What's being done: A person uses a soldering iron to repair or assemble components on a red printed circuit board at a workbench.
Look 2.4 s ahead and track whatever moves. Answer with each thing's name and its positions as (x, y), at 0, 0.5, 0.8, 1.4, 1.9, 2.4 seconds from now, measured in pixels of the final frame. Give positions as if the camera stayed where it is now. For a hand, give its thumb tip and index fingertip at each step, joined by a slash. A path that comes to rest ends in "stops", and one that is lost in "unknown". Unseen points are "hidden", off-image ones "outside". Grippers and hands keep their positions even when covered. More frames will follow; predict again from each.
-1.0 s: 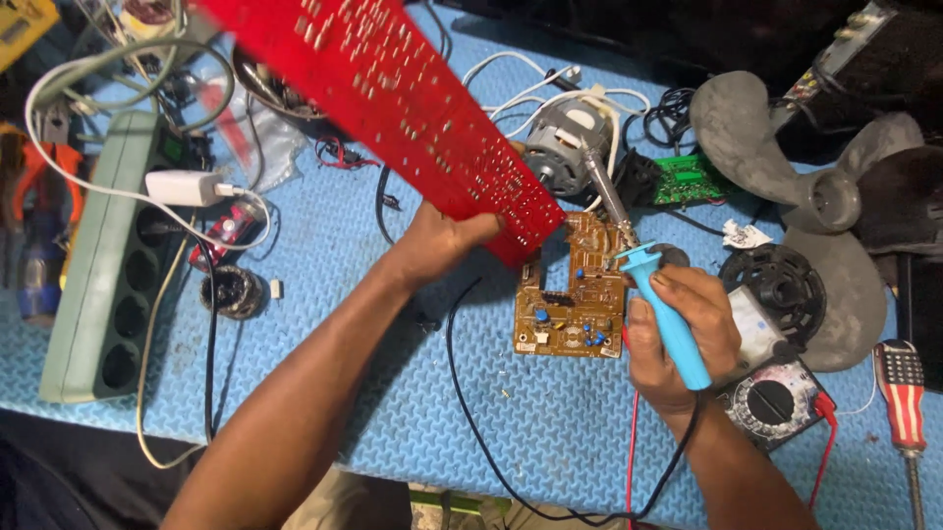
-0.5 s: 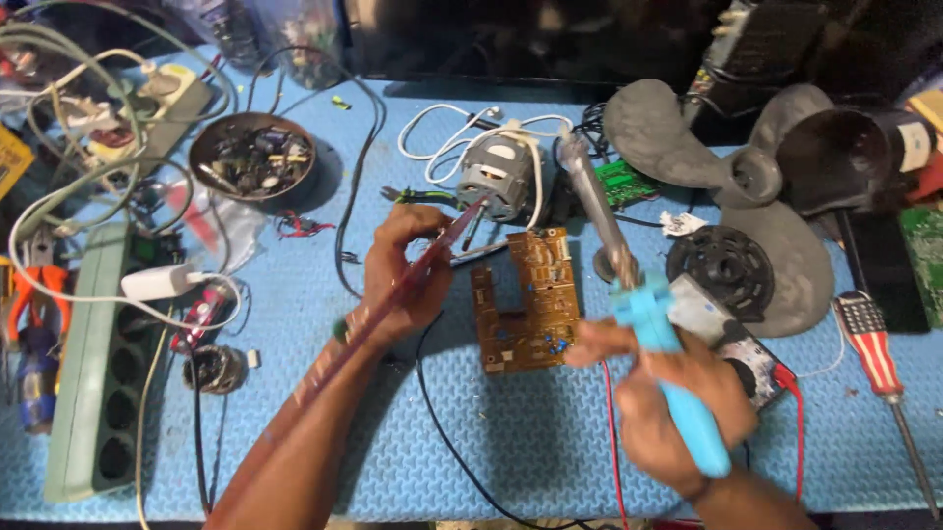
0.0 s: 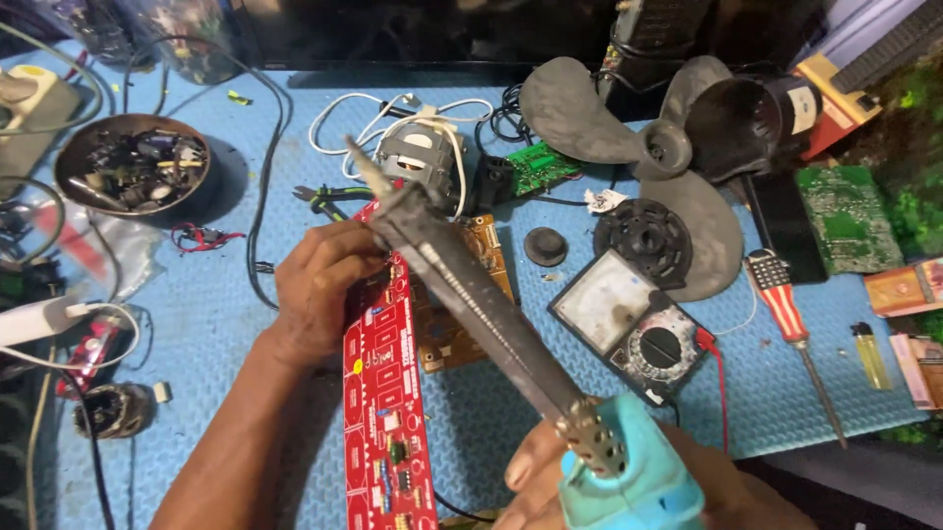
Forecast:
long red circuit board: (383, 390) (397, 382) (278, 356) (221, 146) (293, 159) (277, 156)
soldering iron with blue handle: (611, 456) (561, 301) (502, 263) (477, 295) (465, 309) (462, 303)
left hand: (383, 277)/(371, 263) (380, 276)/(384, 265) (358, 240)/(345, 229) (355, 260)/(349, 234) (362, 274)/(360, 255) (356, 266)/(354, 228)
right hand: (557, 456)/(519, 461) (543, 414)/(553, 373) (494, 309)/(489, 301) (493, 342)/(493, 311) (480, 354)/(488, 315) (474, 325)/(477, 305)

